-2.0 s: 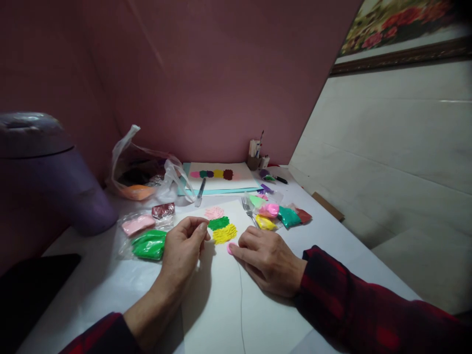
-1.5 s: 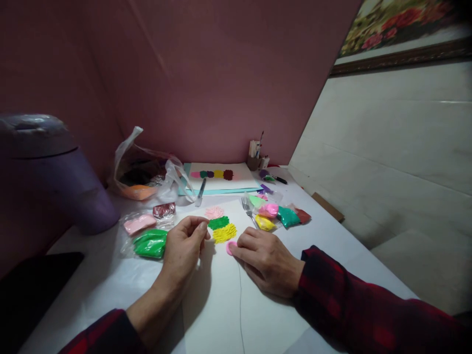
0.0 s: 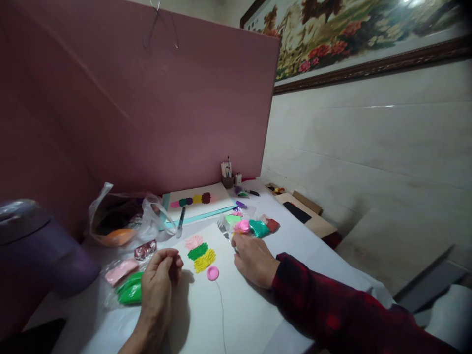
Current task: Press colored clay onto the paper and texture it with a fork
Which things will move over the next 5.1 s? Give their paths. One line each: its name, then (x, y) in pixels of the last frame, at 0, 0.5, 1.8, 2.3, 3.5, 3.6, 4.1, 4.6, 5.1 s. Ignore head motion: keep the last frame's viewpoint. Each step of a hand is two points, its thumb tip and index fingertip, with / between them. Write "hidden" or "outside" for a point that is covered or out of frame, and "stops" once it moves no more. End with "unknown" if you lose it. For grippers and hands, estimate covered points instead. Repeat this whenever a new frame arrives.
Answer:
metal fork: (232, 244) (238, 254) (246, 238) (240, 234) (243, 230) (243, 229) (240, 236) (234, 239) (233, 241)
left hand: (177, 255)/(178, 256) (184, 252)/(184, 254) outside/(266, 316) outside/(266, 302) (273, 342)/(281, 316) (278, 341)/(282, 312) (276, 317)/(279, 302) (282, 320)/(281, 302) (284, 313)/(282, 297)
right hand: (241, 253)/(235, 248) (239, 251)/(233, 249) (235, 234)/(229, 233) (233, 233)/(235, 242) (229, 237)/(228, 247) (229, 238)/(227, 246) (228, 236)/(229, 249) (218, 249)/(219, 252) (216, 253)/(218, 254)

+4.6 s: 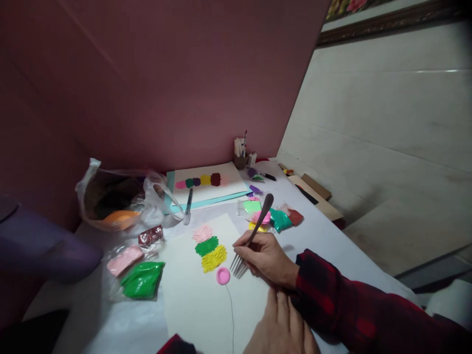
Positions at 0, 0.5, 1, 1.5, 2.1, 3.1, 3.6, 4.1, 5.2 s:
metal fork: (252, 234) (250, 235) (263, 242) (258, 244) (257, 243) stops
left hand: (309, 332)/(305, 308) (312, 325)/(305, 302) (313, 324)/(308, 300) (315, 325)/(310, 299) (313, 320)/(306, 298) (313, 320)/(306, 299) (315, 322)/(308, 298) (315, 322)/(308, 297) (309, 323)/(307, 306)
right hand: (236, 247)/(236, 249) (232, 250)/(233, 249) (236, 253)/(233, 253) (234, 257)/(233, 259) stops

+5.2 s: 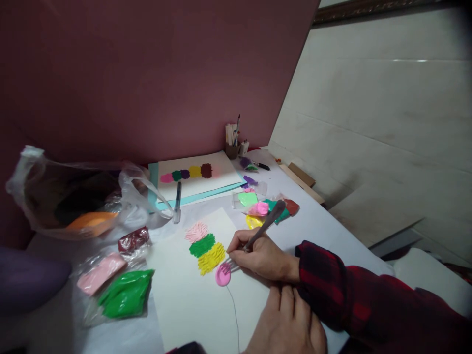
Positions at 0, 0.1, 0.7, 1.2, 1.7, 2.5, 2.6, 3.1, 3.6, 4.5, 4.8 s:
right hand: (234, 254)/(232, 257) (233, 255)/(231, 257) (232, 257)/(231, 259) (234, 254)/(233, 257) (237, 251)/(235, 251) (236, 255)/(234, 257) (235, 254)/(234, 256) (234, 253)/(234, 252) (234, 252)/(232, 254) (240, 248)/(236, 247) (238, 250)/(236, 252)

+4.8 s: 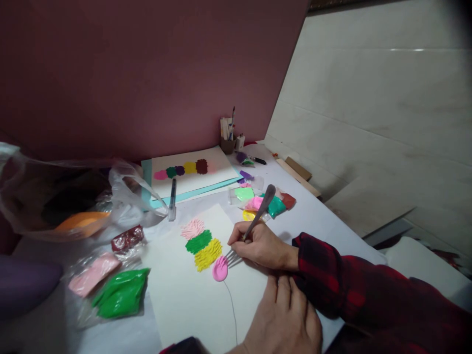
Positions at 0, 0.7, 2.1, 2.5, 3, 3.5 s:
metal fork: (252, 225) (255, 234) (262, 244) (261, 244) (261, 243) (268, 238)
left hand: (313, 304)/(310, 284) (313, 307)/(311, 287) (300, 327)/(303, 325) (302, 328)/(309, 325) (298, 325)/(302, 325) (300, 324)/(299, 325)
right hand: (235, 245)/(232, 247) (236, 255)/(234, 256) (236, 262)/(236, 264) (237, 261)/(236, 265) (239, 259)/(238, 263) (243, 257)/(243, 256)

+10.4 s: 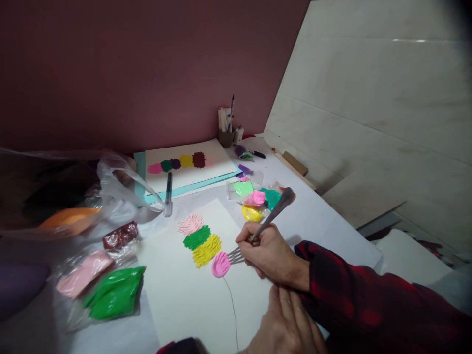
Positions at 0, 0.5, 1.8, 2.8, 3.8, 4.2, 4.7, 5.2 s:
metal fork: (262, 226) (262, 228) (259, 225) (259, 224) (242, 220) stops
right hand: (240, 247)/(240, 246) (236, 245)/(236, 246) (238, 244)/(238, 243) (238, 243)/(238, 243) (226, 235)/(228, 244) stops

